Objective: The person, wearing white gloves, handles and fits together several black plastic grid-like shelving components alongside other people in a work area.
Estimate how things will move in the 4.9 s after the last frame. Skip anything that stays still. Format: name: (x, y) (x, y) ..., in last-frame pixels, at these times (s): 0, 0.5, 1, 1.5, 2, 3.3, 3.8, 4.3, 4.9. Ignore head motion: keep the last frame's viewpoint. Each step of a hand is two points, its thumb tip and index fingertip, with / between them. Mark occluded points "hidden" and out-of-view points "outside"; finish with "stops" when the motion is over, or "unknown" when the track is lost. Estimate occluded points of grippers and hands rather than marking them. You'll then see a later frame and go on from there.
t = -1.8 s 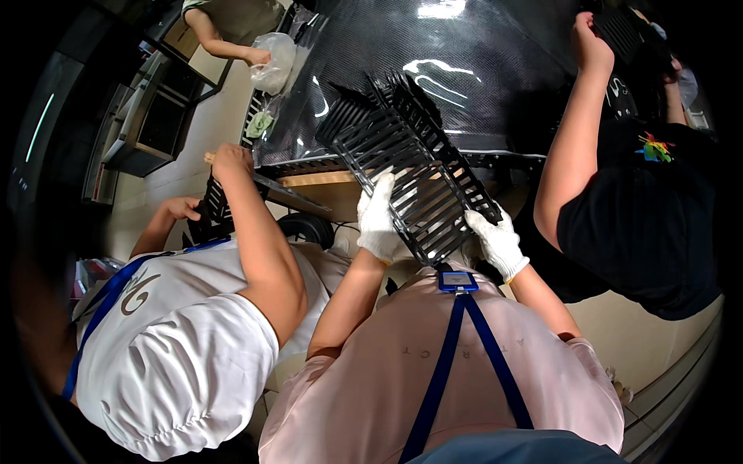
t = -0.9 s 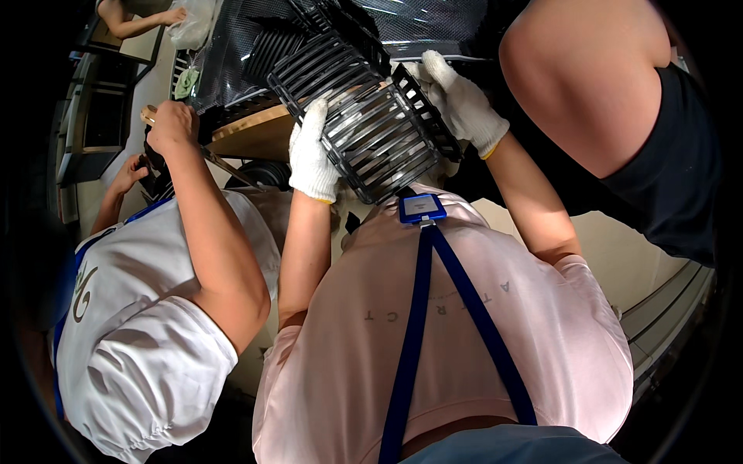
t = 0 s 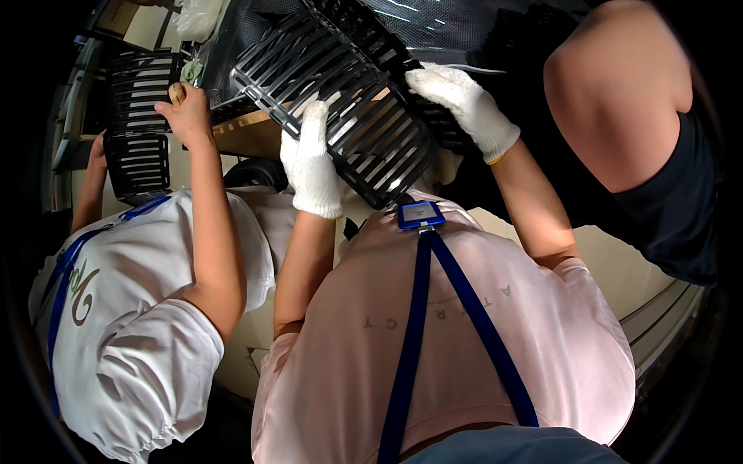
long black plastic grid assembly: (346, 104) (308, 97) (322, 87) (403, 78) (355, 102) (352, 124) (354, 148) (348, 140) (352, 120)
left hand: (316, 110)/(320, 101) (323, 132)/(321, 109) (311, 136)/(309, 111) (322, 96)/(348, 73) (322, 102)/(349, 86) (277, 86)/(317, 68) (284, 113)/(324, 93) (314, 133)/(343, 117) (269, 146)/(336, 115)
right hand: (416, 77)/(398, 78) (407, 101)/(418, 80) (419, 99)/(428, 82) (424, 54)/(409, 65) (384, 82)/(388, 107) (377, 78)/(379, 74) (387, 102)/(386, 94) (376, 119)/(386, 103) (399, 89)/(407, 93)

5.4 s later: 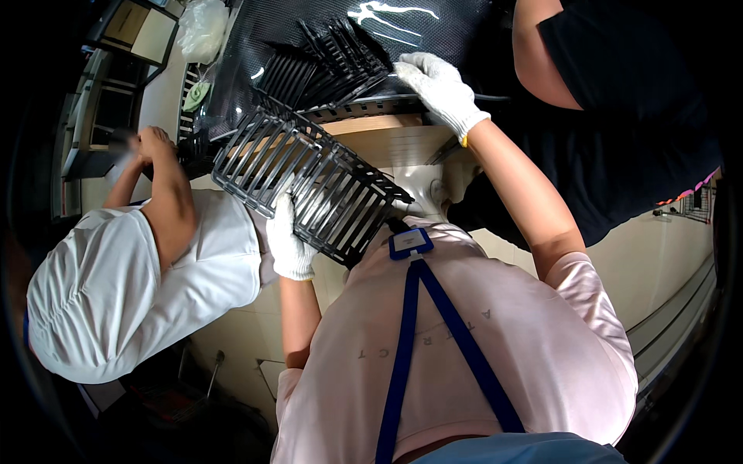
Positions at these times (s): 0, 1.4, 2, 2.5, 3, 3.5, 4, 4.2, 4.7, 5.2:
long black plastic grid assembly: (308, 186) (255, 136) (284, 68) (293, 60) (289, 56) (277, 58) (281, 55) (289, 54) (309, 62) (307, 70)
black plastic L-shaped grid piece: (352, 58) (355, 89) (442, 125) (453, 110) (453, 113) (447, 124) (440, 126) (439, 128) (442, 143) (442, 152)
left hand: (282, 198)/(294, 179) (265, 156)/(278, 135) (223, 88)/(250, 66) (229, 68)/(247, 49) (223, 68)/(243, 49) (259, 75)/(264, 58) (283, 75)/(296, 59) (313, 82)/(318, 70) (322, 86)/(333, 71) (323, 93)/(338, 74)
right hand: (393, 67)/(401, 60) (422, 57)/(424, 36) (501, 112)/(505, 94) (496, 97)/(501, 82) (509, 106)/(520, 93) (502, 107)/(505, 90) (493, 111)/(494, 99) (492, 114)/(493, 105) (482, 134)/(486, 119) (488, 142)/(489, 135)

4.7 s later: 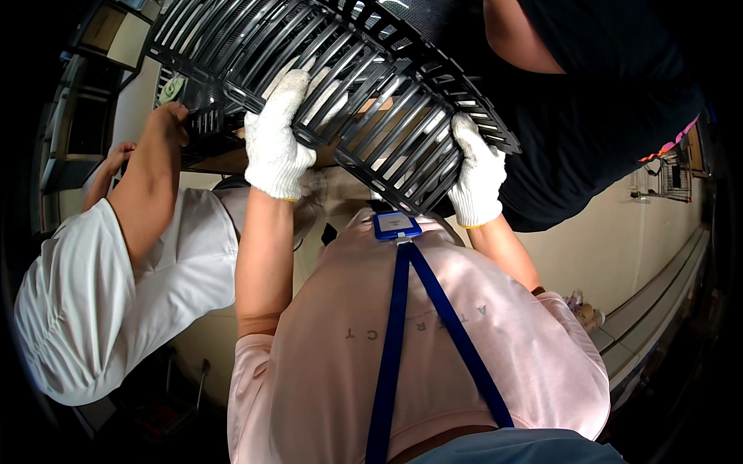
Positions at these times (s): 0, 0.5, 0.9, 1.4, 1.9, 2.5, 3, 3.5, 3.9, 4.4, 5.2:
long black plastic grid assembly: (279, 56) (277, 64) (254, 46) (301, 33) (269, 46) (237, 54) (225, 50) (207, 44) (222, 29) (187, 59) (202, 51)
black plastic L-shaped grid piece: (418, 133) (418, 143) (422, 133) (432, 117) (408, 129) (417, 134) (425, 132) (427, 126) (444, 112) (449, 116) (435, 116)
left hand: (292, 80)/(304, 64) (293, 87)/(309, 67) (298, 75)/(314, 57) (285, 50)/(308, 33) (277, 74)/(293, 61) (260, 106)/(274, 77) (257, 104)/(264, 78) (253, 101)/(264, 58) (256, 84)/(259, 56) (234, 92)/(238, 53) (226, 108)/(214, 65)
right hand: (458, 124)/(462, 108) (465, 131)/(466, 124) (466, 125)/(466, 114) (480, 112)/(478, 102) (468, 113)/(470, 94) (467, 160)/(461, 120) (470, 167)/(464, 127) (469, 147)/(463, 116) (487, 143)/(486, 102) (507, 168)/(482, 102) (485, 133)/(493, 99)

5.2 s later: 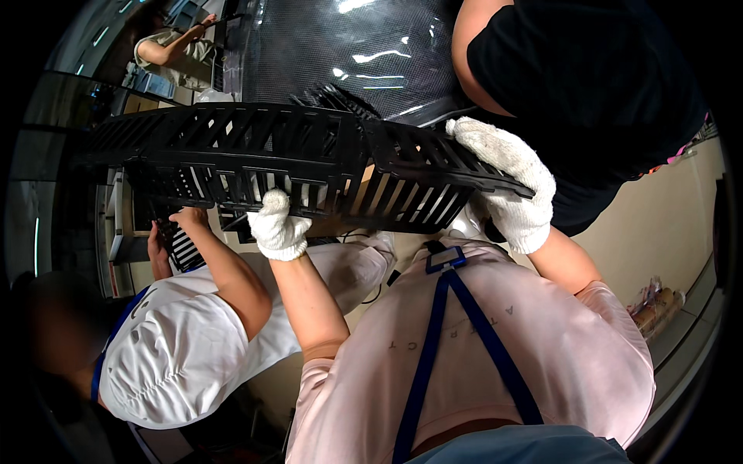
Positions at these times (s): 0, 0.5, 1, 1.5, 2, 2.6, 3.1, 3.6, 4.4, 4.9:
long black plastic grid assembly: (238, 157) (287, 138) (309, 138) (282, 132) (237, 165) (334, 116) (344, 118) (321, 123) (312, 107) (276, 108)
black plastic L-shaped grid piece: (424, 174) (413, 189) (420, 203) (423, 193) (423, 195) (424, 190) (425, 181) (410, 177) (394, 154) (387, 187)
left hand: (271, 199)/(252, 164) (307, 181)/(308, 152) (354, 183)/(355, 162) (352, 183)/(340, 153) (336, 185)/(326, 162) (352, 159)/(370, 139) (321, 154)/(341, 142) (354, 127)/(366, 128) (352, 121)/(363, 114) (355, 160)/(345, 136)
right hand: (473, 172)/(468, 140) (442, 182)/(438, 149) (465, 179)/(462, 156) (470, 158)/(465, 135) (460, 186)/(439, 145) (469, 214)/(449, 176) (450, 210)/(441, 191) (446, 215)/(425, 190) (419, 196)/(408, 181) (402, 194)/(395, 141)

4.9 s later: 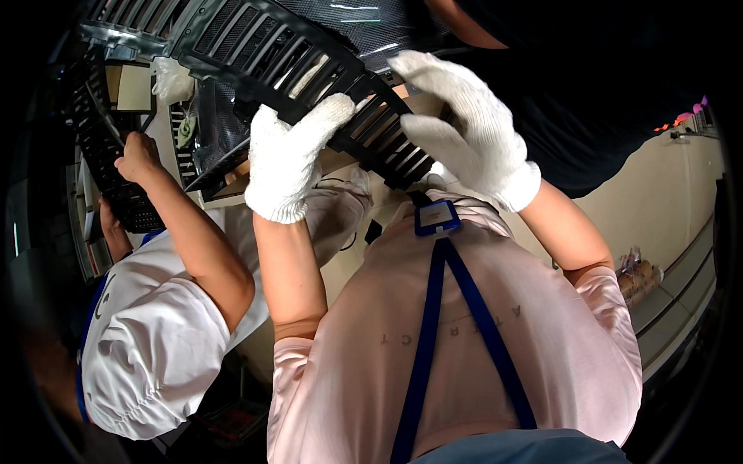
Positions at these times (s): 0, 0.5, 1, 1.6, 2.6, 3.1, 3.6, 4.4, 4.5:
long black plastic grid assembly: (238, 41) (307, 73) (280, 73) (290, 77) (248, 77) (298, 51) (301, 55) (305, 59) (308, 58)
black plastic L-shaped grid piece: (383, 137) (374, 199) (371, 196) (379, 182) (370, 163) (366, 181) (405, 186) stops
left hand: (343, 103)/(329, 73) (360, 152)/(334, 103) (309, 119)/(299, 94) (314, 116)/(319, 95) (308, 126)/(297, 99) (346, 145)/(319, 99) (350, 143)/(339, 108) (280, 74)/(296, 65) (283, 69)/(298, 60)
right hand: (404, 147)/(397, 80) (330, 62)/(311, 36) (339, 120)/(339, 81) (339, 113)/(340, 66) (372, 93)/(366, 77) (344, 70)/(327, 42) (371, 66)/(363, 85) (383, 71)/(374, 89) (384, 70)/(377, 89)

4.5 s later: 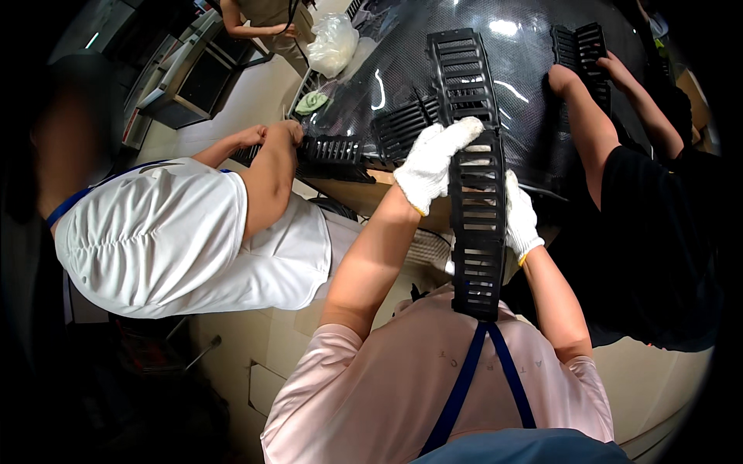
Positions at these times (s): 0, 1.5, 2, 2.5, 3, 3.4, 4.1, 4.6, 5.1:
long black plastic grid assembly: (472, 128) (490, 124) (492, 131) (499, 133) (497, 130) (498, 123) (501, 123) (507, 126) (500, 153)
black plastic L-shaped grid piece: (478, 269) (480, 245) (477, 247) (478, 251) (477, 252) (479, 248) (482, 247) (485, 253) (482, 246)
left hand: (469, 124)/(481, 126) (472, 195)/(486, 195) (472, 190)/(492, 195) (470, 178)/(495, 188) (475, 181)/(493, 188) (475, 181)/(489, 187) (485, 181)/(489, 188) (484, 183)/(489, 189) (483, 188)/(497, 191)
right hand: (507, 172)/(490, 182) (500, 180)/(507, 170) (496, 194)/(501, 174) (499, 192)/(493, 181) (498, 193)/(492, 186) (500, 193)/(495, 187) (501, 194)/(497, 188) (501, 195)/(495, 189) (514, 188)/(508, 179)

